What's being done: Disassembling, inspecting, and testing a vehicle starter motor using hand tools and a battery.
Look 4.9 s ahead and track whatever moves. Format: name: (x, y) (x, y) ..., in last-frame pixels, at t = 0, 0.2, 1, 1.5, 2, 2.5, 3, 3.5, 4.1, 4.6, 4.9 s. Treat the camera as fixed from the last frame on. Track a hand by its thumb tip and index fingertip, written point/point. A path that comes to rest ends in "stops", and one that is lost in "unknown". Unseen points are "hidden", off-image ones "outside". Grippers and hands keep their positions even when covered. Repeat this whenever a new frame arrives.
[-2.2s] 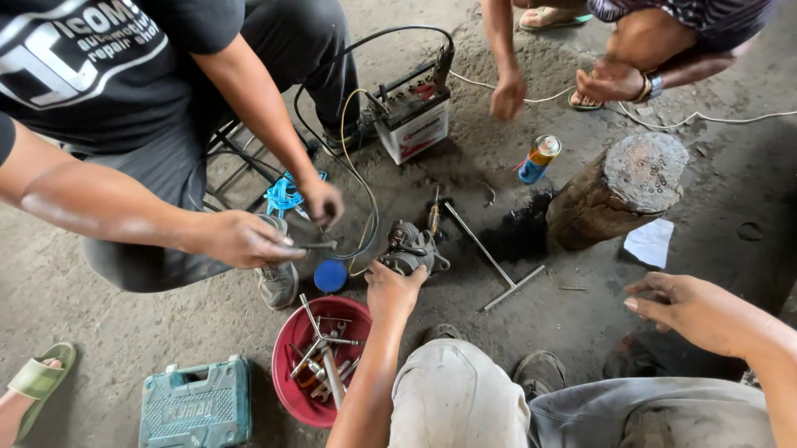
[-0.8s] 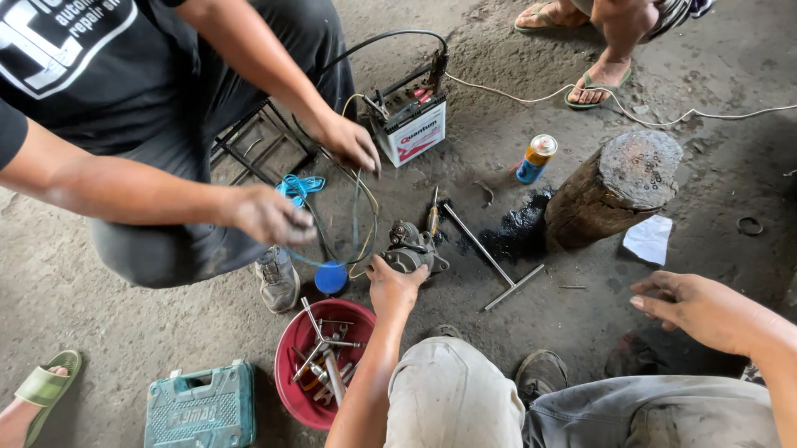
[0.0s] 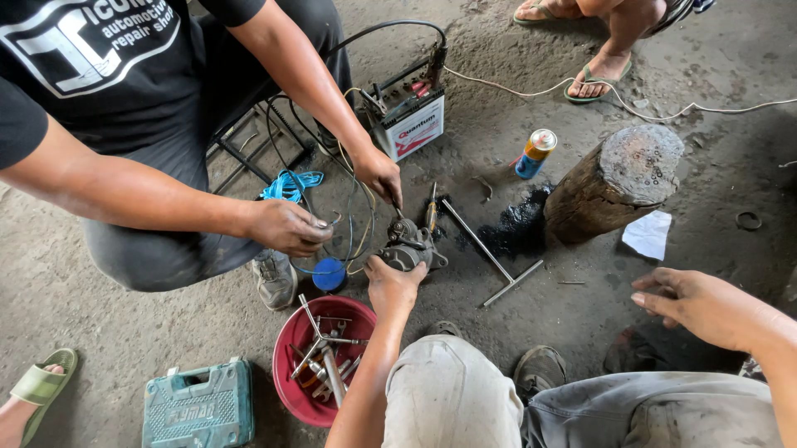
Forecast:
left hand: (422, 264)/(384, 263) (422, 264)/(384, 263) (423, 264)/(380, 257) (420, 269)/(381, 267) (422, 264)/(383, 263) (421, 262)/(382, 259) (421, 264)/(382, 261) (421, 265)/(380, 262) (421, 267)/(380, 262) (417, 271)/(376, 267) (415, 275)/(370, 271)

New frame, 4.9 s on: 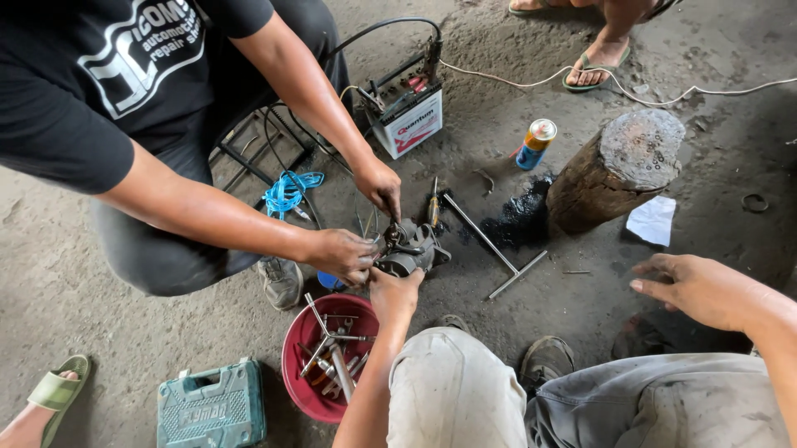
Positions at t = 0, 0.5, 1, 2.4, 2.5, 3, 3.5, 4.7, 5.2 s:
left hand: (417, 270)/(373, 268) (417, 268)/(376, 272) (417, 268)/(373, 273) (418, 263)/(378, 265) (418, 263)/(376, 262) (418, 263)/(376, 261) (418, 263)/(367, 250) stops

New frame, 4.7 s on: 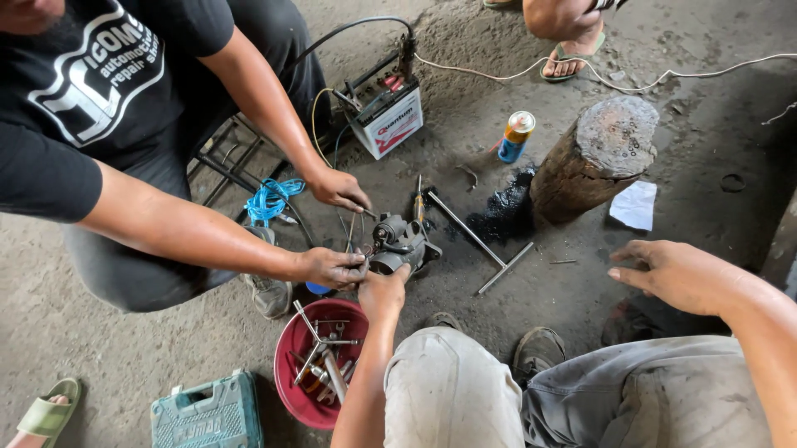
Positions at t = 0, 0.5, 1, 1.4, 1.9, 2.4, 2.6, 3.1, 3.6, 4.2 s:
left hand: (404, 266)/(353, 253) (403, 266)/(353, 254) (403, 268)/(361, 268) stops

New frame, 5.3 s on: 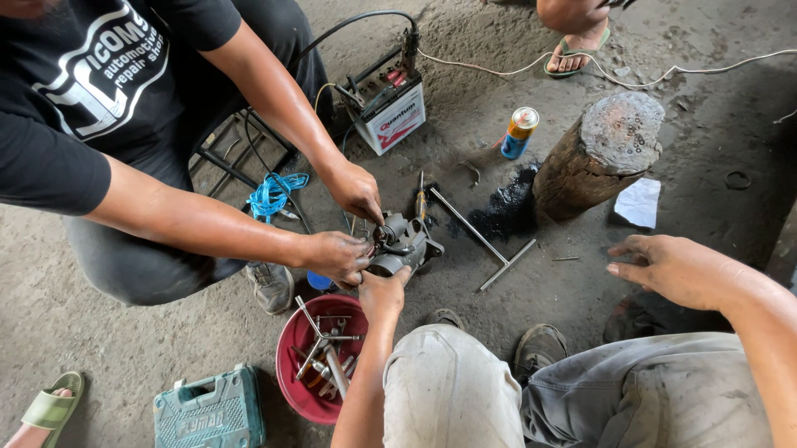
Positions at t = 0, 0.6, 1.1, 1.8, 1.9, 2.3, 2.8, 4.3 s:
grey metal starter motor: (398, 248) (399, 248) (399, 248) (399, 245) (399, 245) (398, 247) (396, 263) (417, 267)
left hand: (405, 269)/(372, 267) (404, 270)/(373, 268) (404, 270)/(373, 268) (406, 265)/(364, 272) (406, 266)/(365, 272) (405, 268)/(368, 273) (399, 294)/(369, 282) (425, 314)/(397, 289)
right hand: (617, 271)/(619, 259) (617, 271)/(618, 259) (618, 272)/(618, 260) (617, 272)/(619, 258) (618, 271)/(618, 258) (617, 271)/(616, 258) (627, 276)/(628, 268) (427, 262)/(429, 269)

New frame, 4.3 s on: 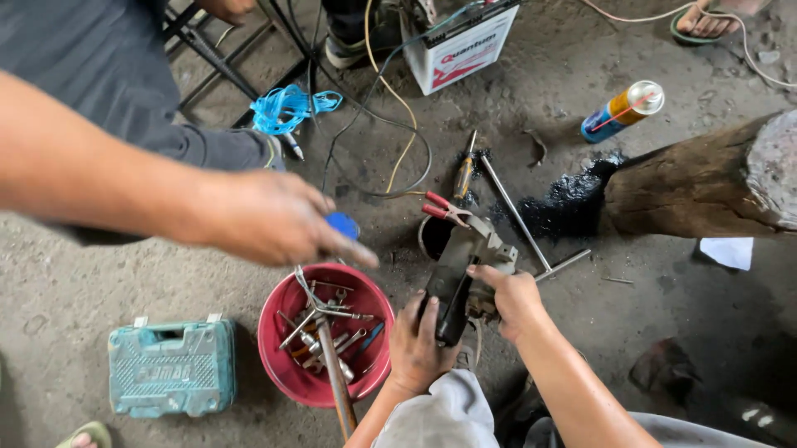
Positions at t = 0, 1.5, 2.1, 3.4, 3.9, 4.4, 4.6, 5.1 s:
grey metal starter motor: (462, 274) (455, 283) (450, 283) (448, 286) (447, 291) (449, 295) (448, 290) (458, 300)
left hand: (458, 332)/(434, 300) (462, 317)/(449, 290) (459, 311)/(442, 294) (450, 316)/(434, 302) (440, 324)/(436, 304) (409, 332)/(435, 333) (432, 312)/(474, 326) (422, 286)/(416, 296)
right hand: (478, 272)/(476, 279) (464, 275)/(476, 274) (465, 275)/(470, 273) (488, 294)/(474, 275) (499, 292)/(479, 276) (471, 302)/(470, 276) (472, 297)/(471, 279) (467, 286)/(477, 276)

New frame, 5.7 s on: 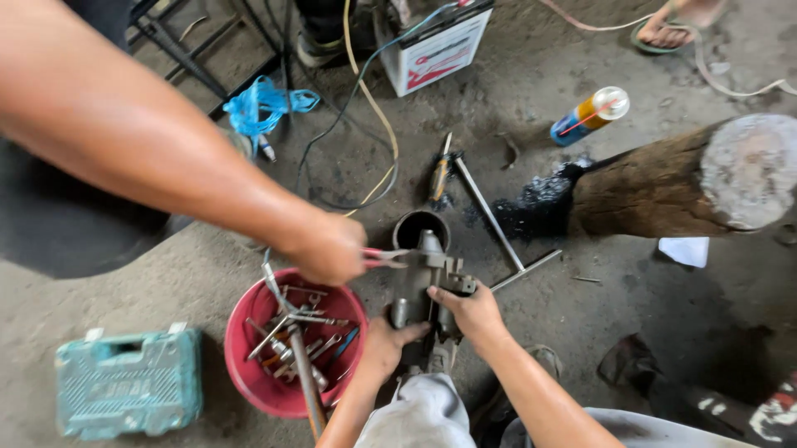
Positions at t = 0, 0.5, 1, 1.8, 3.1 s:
grey metal starter motor: (427, 296) (437, 294) (440, 286) (417, 273) (408, 282)
left hand: (421, 330)/(411, 316) (441, 335)/(412, 317) (440, 348)/(399, 307) (438, 327)/(415, 282) (422, 310)/(386, 289)
right hand: (436, 294)/(444, 292) (457, 294)/(453, 293) (470, 310)/(451, 280) (466, 299)/(440, 251) (446, 291)/(414, 276)

